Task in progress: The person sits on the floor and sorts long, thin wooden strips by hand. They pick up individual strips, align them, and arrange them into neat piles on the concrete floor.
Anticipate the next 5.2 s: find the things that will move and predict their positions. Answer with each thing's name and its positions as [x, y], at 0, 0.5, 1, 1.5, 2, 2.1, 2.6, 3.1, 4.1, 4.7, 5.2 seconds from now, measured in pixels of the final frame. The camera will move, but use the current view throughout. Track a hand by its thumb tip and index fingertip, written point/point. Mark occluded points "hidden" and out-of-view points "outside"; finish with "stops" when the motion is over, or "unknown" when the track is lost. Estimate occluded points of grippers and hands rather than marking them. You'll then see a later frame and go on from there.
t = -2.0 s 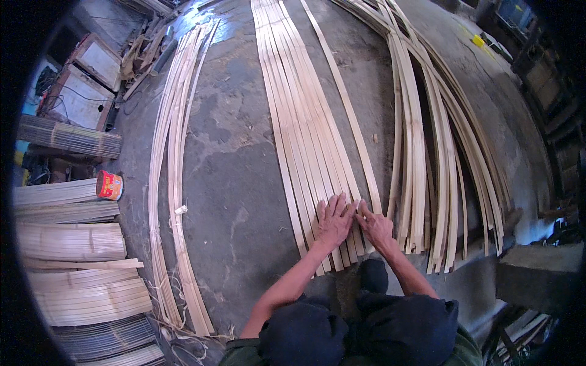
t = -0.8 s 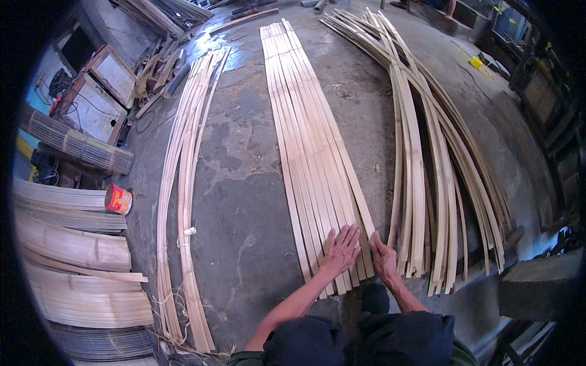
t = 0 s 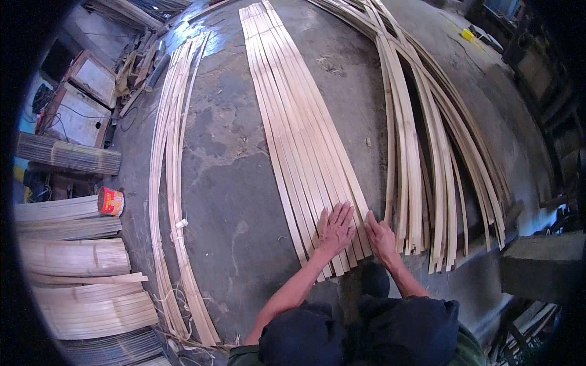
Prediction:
long thin bamboo strip: [330, 124] [332, 124] [322, 116] [444, 81] [458, 87] [461, 92] [460, 96] hidden hidden hidden hidden
long thin bamboo strip: [324, 126] [324, 126] [324, 126] [324, 126] [324, 126] [324, 126] [324, 126] [324, 126] [377, 86] [405, 109] [407, 116]
right hand: [367, 226]/[370, 212] [367, 227]/[370, 213] [365, 230]/[368, 225] [455, 173]/[461, 157] [488, 162]/[493, 153] [493, 162]/[497, 155] [501, 171]/[503, 163] [416, 185]/[414, 175] [409, 191]/[418, 176] [418, 202]/[422, 194] [414, 209]/[419, 199]

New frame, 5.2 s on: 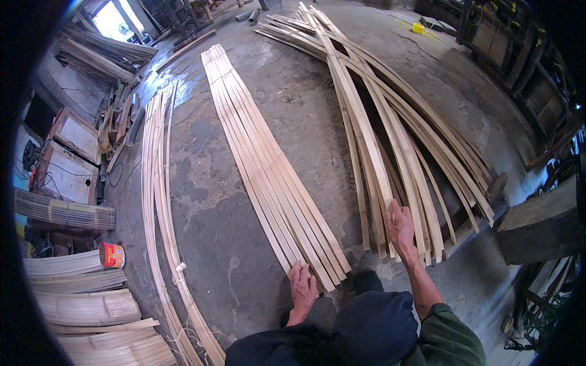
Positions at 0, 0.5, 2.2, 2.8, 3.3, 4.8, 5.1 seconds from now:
long thin bamboo strip: [285, 163] [285, 163] [421, 108] hidden hidden hidden hidden
long thin bamboo strip: hidden [280, 166] [280, 166] [280, 165] [375, 106] hidden hidden
long thin bamboo strip: hidden hidden hidden [270, 168] [270, 168] [273, 175] [285, 160]
right hand: [390, 213]/[394, 202] [342, 232]/[345, 221] [473, 177]/[475, 171] [324, 239]/[328, 232] [399, 192]/[400, 187] [318, 245]/[321, 234] [340, 225]/[337, 227]

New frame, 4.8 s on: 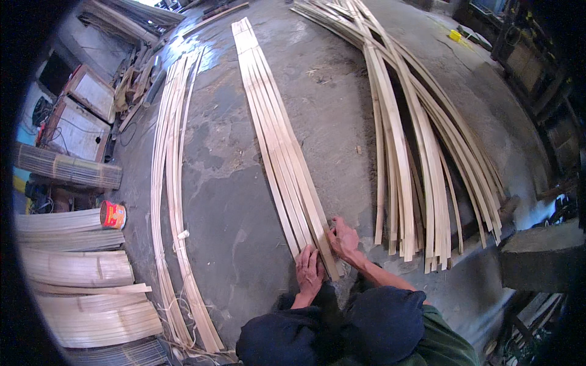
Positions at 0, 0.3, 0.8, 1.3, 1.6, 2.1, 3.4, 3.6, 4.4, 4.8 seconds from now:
long thin bamboo strip: [299, 151] [315, 138] [442, 103] [464, 103] [466, 109] hidden hidden hidden hidden hidden
long thin bamboo strip: [292, 153] [292, 153] [292, 153] [292, 153] [292, 153] [292, 153] [396, 112] [398, 117] hidden hidden
long thin bamboo strip: hidden hidden [286, 148] [286, 148] [286, 148] [286, 148] [286, 148] [286, 148] [284, 151] [347, 100]
right hand: [330, 231]/[335, 220] [357, 214]/[353, 215] [464, 166]/[469, 157] [493, 163]/[494, 159] [498, 175]/[502, 167] [334, 227]/[336, 216] [404, 196]/[415, 183] [406, 202]/[414, 191] [318, 236]/[322, 224] [381, 191]/[379, 194]

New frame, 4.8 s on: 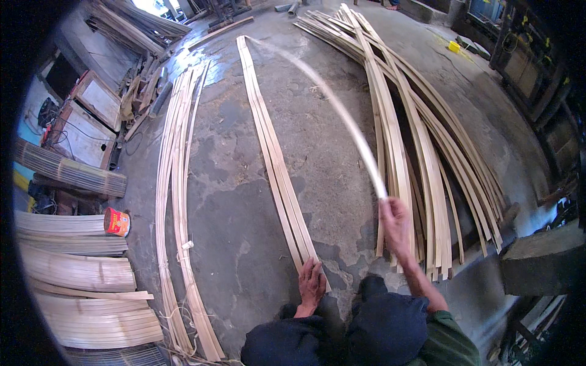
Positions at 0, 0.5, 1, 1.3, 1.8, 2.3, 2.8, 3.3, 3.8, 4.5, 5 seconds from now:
long thin bamboo strip: [346, 117] [432, 117] [447, 133] hidden hidden hidden hidden hidden hidden hidden hidden
long thin bamboo strip: [280, 161] [280, 161] [280, 161] [280, 161] [283, 178] [338, 122] [421, 122] [425, 141] [417, 136] hidden hidden
long thin bamboo strip: [275, 162] [275, 162] [275, 162] [275, 162] [275, 162] [275, 162] [275, 162] [275, 162] [275, 162] [373, 123] [442, 109]
left hand: [321, 276]/[318, 264] [317, 276]/[315, 264] [319, 276]/[317, 264] [313, 273]/[306, 260] [310, 268]/[300, 258] [317, 271]/[302, 258] [313, 269]/[298, 257] [308, 267]/[297, 257] [313, 268]/[299, 258] [311, 269]/[292, 256] [302, 268]/[285, 255]
right hand: [379, 204]/[378, 207] [460, 182]/[463, 172] [482, 193]/[484, 185] [445, 200]/[444, 191] [313, 252]/[319, 243] [378, 209]/[380, 197] [435, 200]/[441, 189] [436, 215]/[441, 208] [430, 224]/[437, 211] [391, 211]/[395, 195] [465, 181]/[469, 172]

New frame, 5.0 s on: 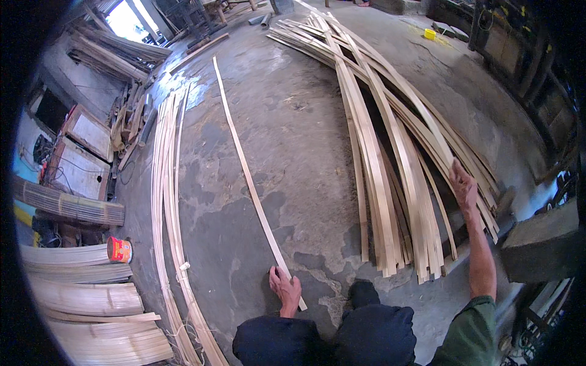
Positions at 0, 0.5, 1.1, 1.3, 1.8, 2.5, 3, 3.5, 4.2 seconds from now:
long thin bamboo strip: [417, 103] [431, 109] hidden hidden hidden hidden hidden hidden hidden
long thin bamboo strip: [250, 181] [250, 181] [252, 177] [241, 179] [312, 126] [368, 124] hidden hidden hidden
tied bundle of bamboo strips with wide knot: [173, 229] [173, 229] [173, 229] [173, 229] [173, 229] [173, 229] [173, 229] [170, 255] [164, 242]
tied bundle of bamboo strips: [158, 232] [158, 232] [158, 232] [158, 232] [158, 232] [158, 232] [158, 232] [158, 232] [161, 248]
left hand: [295, 278]/[278, 267] [288, 282]/[274, 270] [280, 269]/[283, 270] [276, 266]/[280, 268] [339, 243]/[335, 230] [305, 294]/[304, 287] [268, 294]/[263, 289] [208, 307]/[195, 308] [191, 313]/[170, 315]
right hand: [452, 174]/[455, 164] [473, 162]/[474, 155] [474, 158]/[478, 147] [409, 197]/[408, 186] [327, 213]/[336, 186] [378, 201]/[384, 186] [390, 198]/[395, 184] [396, 197]/[393, 184] [368, 212]/[364, 203]

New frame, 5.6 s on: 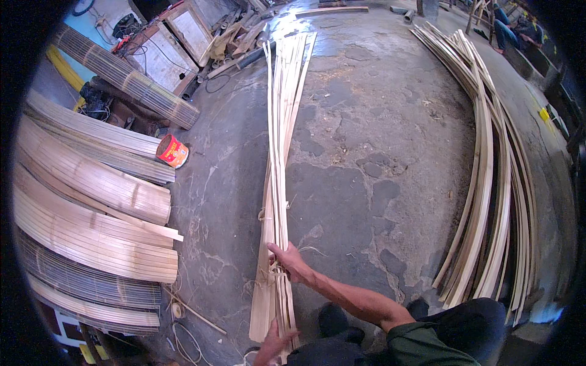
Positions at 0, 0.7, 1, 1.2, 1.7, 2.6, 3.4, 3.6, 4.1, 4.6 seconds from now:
tied bundle of bamboo strips: [279, 183] [303, 167] [320, 166] [332, 177] [328, 183] [329, 184] [338, 193] [339, 194] [350, 188] [350, 186]
left hand: [296, 331]/[290, 321] [308, 334]/[303, 320] [311, 323]/[309, 311] [313, 320]/[318, 314] [320, 320]/[318, 317] [321, 319]/[318, 316] [341, 276]/[341, 276] [344, 287]/[336, 273] [251, 338]/[247, 324] [315, 296]/[308, 281]
right hand: [270, 245]/[274, 246] [289, 250]/[299, 241] [305, 243]/[316, 239] [317, 246]/[326, 243] [315, 248]/[319, 246] [316, 247]/[318, 245] [347, 221]/[344, 223] [340, 229]/[339, 231] [357, 221]/[341, 231] [357, 220]/[340, 231]

